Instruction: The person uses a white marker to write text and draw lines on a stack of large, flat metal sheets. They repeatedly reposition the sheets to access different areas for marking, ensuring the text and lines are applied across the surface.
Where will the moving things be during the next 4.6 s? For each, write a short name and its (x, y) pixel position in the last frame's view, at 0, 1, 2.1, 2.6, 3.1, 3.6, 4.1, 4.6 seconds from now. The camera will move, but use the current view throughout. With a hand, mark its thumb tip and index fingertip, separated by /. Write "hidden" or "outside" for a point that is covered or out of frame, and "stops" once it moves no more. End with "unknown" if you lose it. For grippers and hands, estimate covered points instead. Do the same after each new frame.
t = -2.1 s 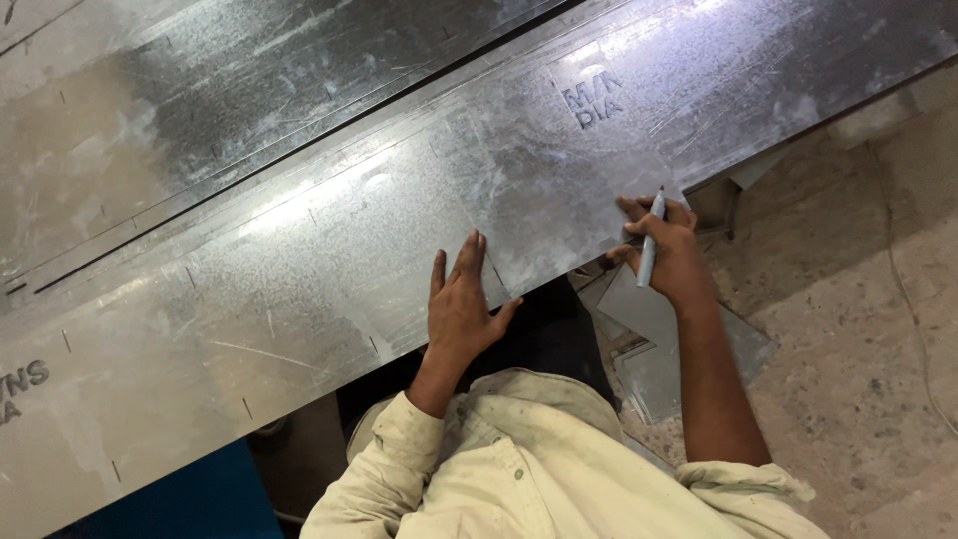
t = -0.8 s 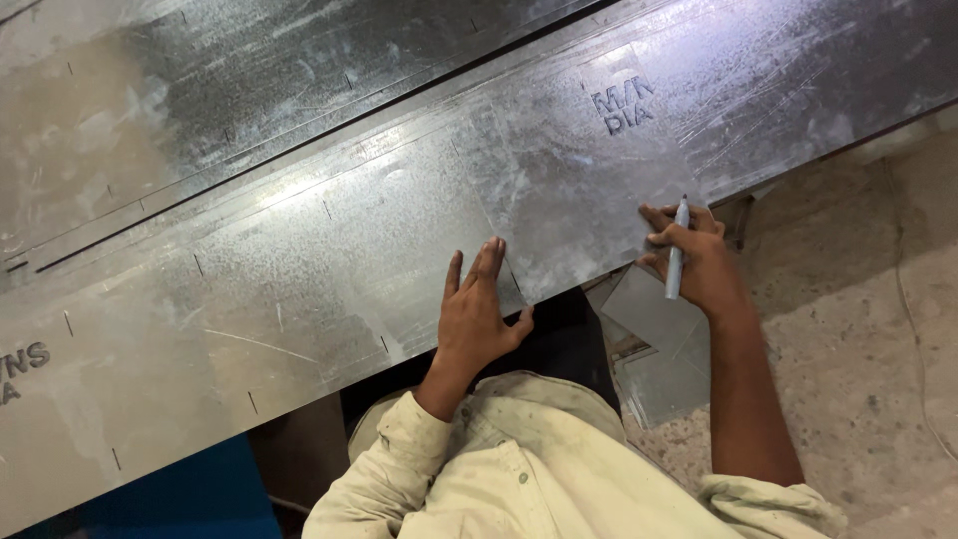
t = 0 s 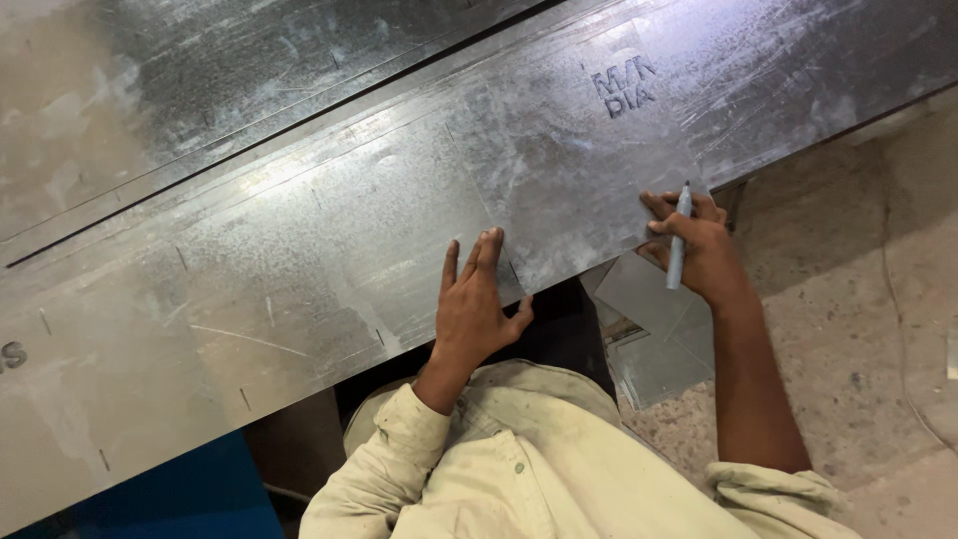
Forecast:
white marker pen: (678, 238) (674, 240) (680, 236) (693, 223) (644, 77) (622, 71) (684, 152) (693, 222)
small square metal plate: (581, 168) (574, 170) (583, 171) (583, 166) (588, 154) (584, 146) (585, 157) (575, 158)
left hand: (526, 298)/(491, 229) (519, 299)/(485, 233) (517, 300)/(484, 230) (524, 293)/(490, 226) (582, 277)/(565, 180) (573, 272)/(559, 185) stops
right hand: (643, 252)/(652, 227) (645, 243)/(645, 235) (642, 254)/(647, 227) (663, 235)/(668, 208) (616, 65)/(623, 67) (598, 58)/(606, 72) (655, 134)/(658, 141) (668, 204)/(671, 208)

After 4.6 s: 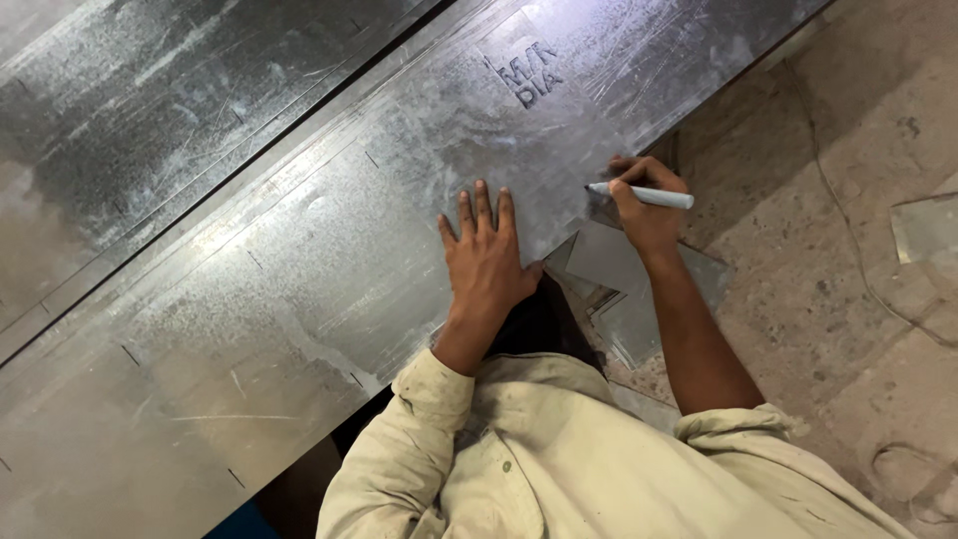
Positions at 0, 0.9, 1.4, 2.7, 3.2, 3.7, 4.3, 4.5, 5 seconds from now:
white marker pen: (644, 195) (613, 222) (466, 346) (403, 419) (411, 430) (355, 429) outside outside outside
small square metal plate: (506, 162) (540, 146) (418, 299) (461, 205) (461, 205) (461, 205) (497, 242) (441, 258) outside
small marker cap: hidden hidden hidden (351, 444) (376, 448) (333, 460) outside outside outside
left hand: (538, 269)/(500, 188) (533, 297)/(497, 231) outside (353, 452)/(337, 437) (366, 450)/(368, 446) (318, 473)/(323, 458) outside outside outside
right hand: (615, 181)/(619, 185) (584, 224)/(583, 194) (424, 341)/(412, 322) (418, 407)/(417, 393) (426, 405)/(427, 412) (436, 348)/(419, 319) (539, 282)/(520, 261) (514, 291)/(494, 291) (352, 533)/outside

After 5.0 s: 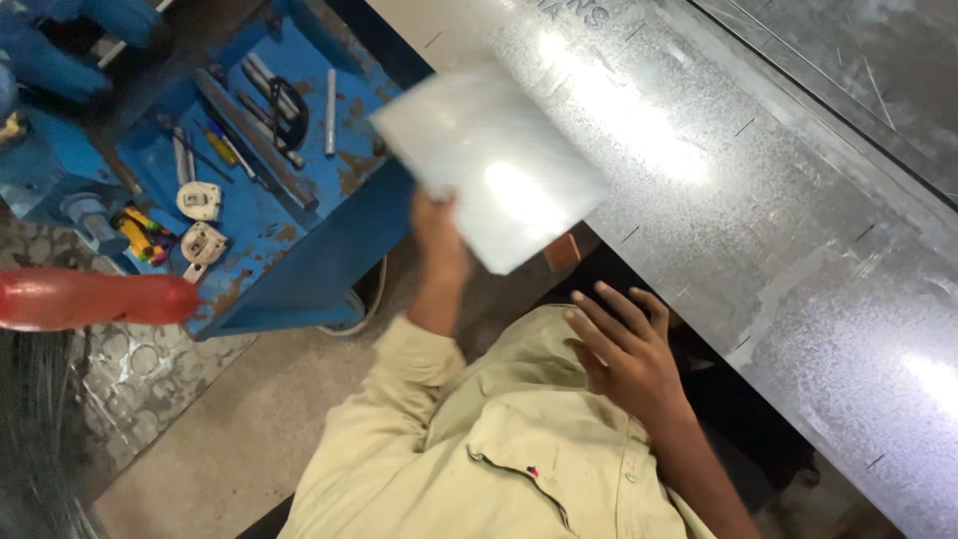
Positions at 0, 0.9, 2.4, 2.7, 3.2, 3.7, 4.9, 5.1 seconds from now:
small square metal plate: (488, 165) (285, 101) (342, 127) stops
long metal sheet with logo and tick marks: (853, 329) (853, 329) (848, 367) outside outside outside outside outside
left hand: (454, 187)/(447, 167) (251, 113)/(219, 97) (561, 248)/(546, 237) (498, 187)/(490, 182) (582, 186)/(569, 179) (631, 289)/(625, 284) (698, 352)/(689, 331) (686, 383)/(684, 386)
right hand: (578, 332)/(574, 308) (634, 355)/(636, 337) (822, 491)/(810, 496) outside outside outside/(776, 534) (804, 501)/(736, 482) (809, 476)/(758, 450)

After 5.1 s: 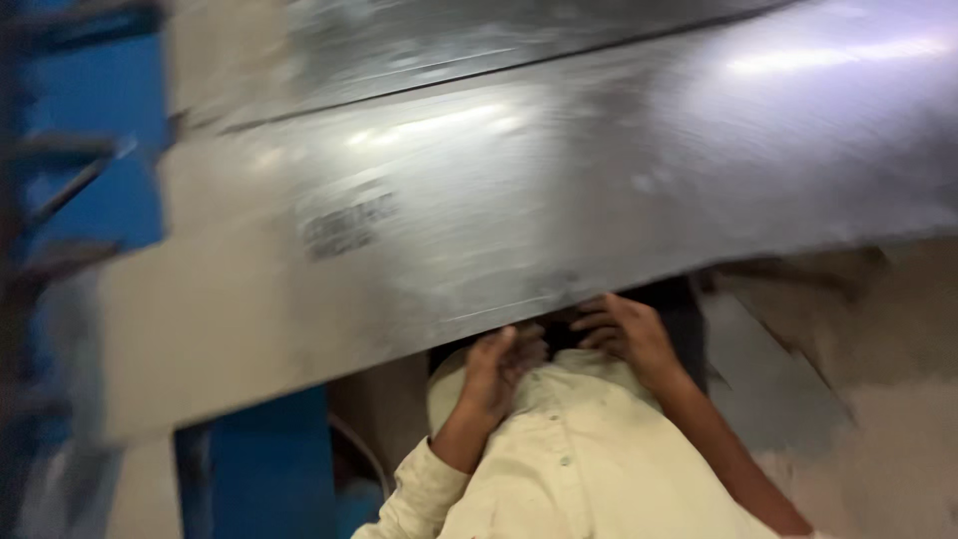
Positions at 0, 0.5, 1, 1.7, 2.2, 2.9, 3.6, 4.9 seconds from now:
long metal sheet with logo and tick marks: (704, 165) (618, 200) (889, 127) (733, 82) outside outside stops
left hand: (500, 330)/(512, 326) (240, 418)/(240, 428) (197, 283)/(186, 293) (144, 212)/(146, 228) (105, 50)/(83, 68) (387, 177)/(351, 141) (390, 151)/(361, 116) (427, 147)/(380, 111)
right hand: (610, 295)/(584, 310) (602, 301)/(595, 310) (740, 254)/(730, 265) (785, 161)/(782, 172) (783, 3)/(776, 18) (592, 146)/(601, 99) (531, 164)/(550, 94) (494, 170)/(506, 108)

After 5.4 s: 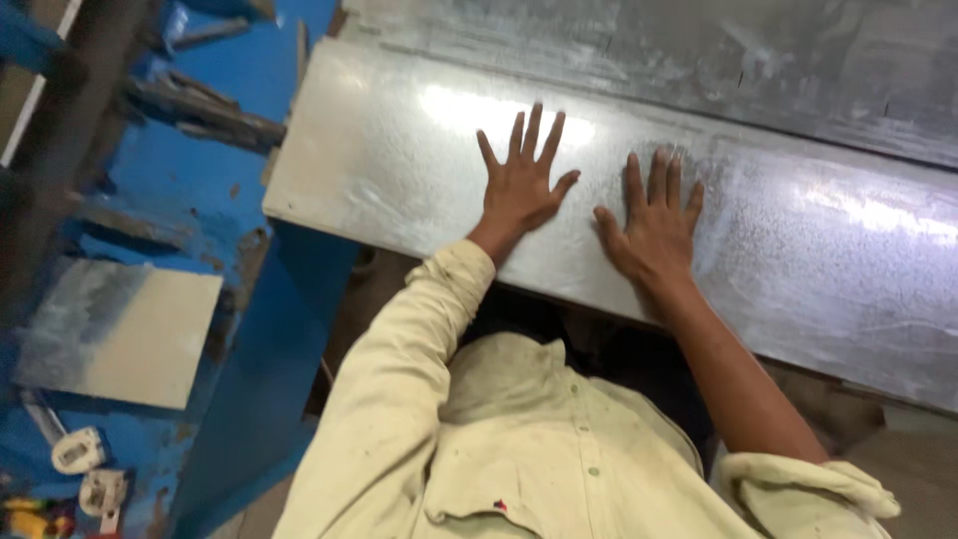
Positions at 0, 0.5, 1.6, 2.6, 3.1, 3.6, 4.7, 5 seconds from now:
small square metal plate: (120, 332) (120, 332) (120, 332) (120, 332) (120, 332) (120, 332) (431, 261) (556, 292)
long plain metal sheet: (786, 255) (786, 255) (685, 251) outside outside (715, 331) (866, 384) (866, 384)
left hand: (579, 171)/(559, 113) (557, 116)/(538, 85) (286, 182)/(264, 188) (344, 294)/(337, 310) (433, 319)/(421, 323) (486, 320)/(465, 326) (425, 400)/(430, 367) (540, 430)/(522, 337)
right hand: (600, 210)/(638, 157) (611, 141)/(644, 103) (632, 134)/(642, 135) (656, 429)/(689, 378) outside unknown

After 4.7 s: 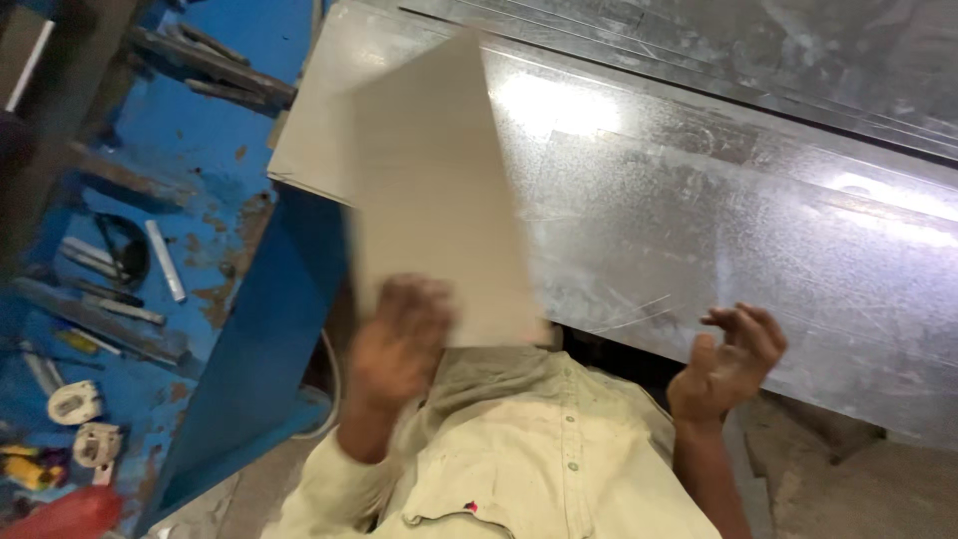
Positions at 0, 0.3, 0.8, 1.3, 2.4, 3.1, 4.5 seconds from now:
white marker pen: (165, 260) (165, 260) (165, 260) (396, 275) (559, 337) (579, 327) (665, 358)
small square metal plate: (437, 202) (564, 236) (569, 237) (548, 262) (556, 252) (602, 238) (620, 241)
small marker cap: (175, 289) (175, 289) hidden hidden (181, 264) (156, 257) (156, 257)
left hand: (426, 330)/(431, 296) (540, 366)/(525, 273) (182, 277)/(143, 277) (387, 296)/(378, 276) (200, 261)/(175, 246) (515, 328)/(499, 278) (508, 314)/(497, 279)
right hand: (703, 329)/(739, 313) (729, 324)/(763, 306) (549, 326)/(553, 293) (571, 328)/(583, 289) (548, 346)/(534, 310) (556, 342)/(568, 302) (640, 356)/(655, 333)

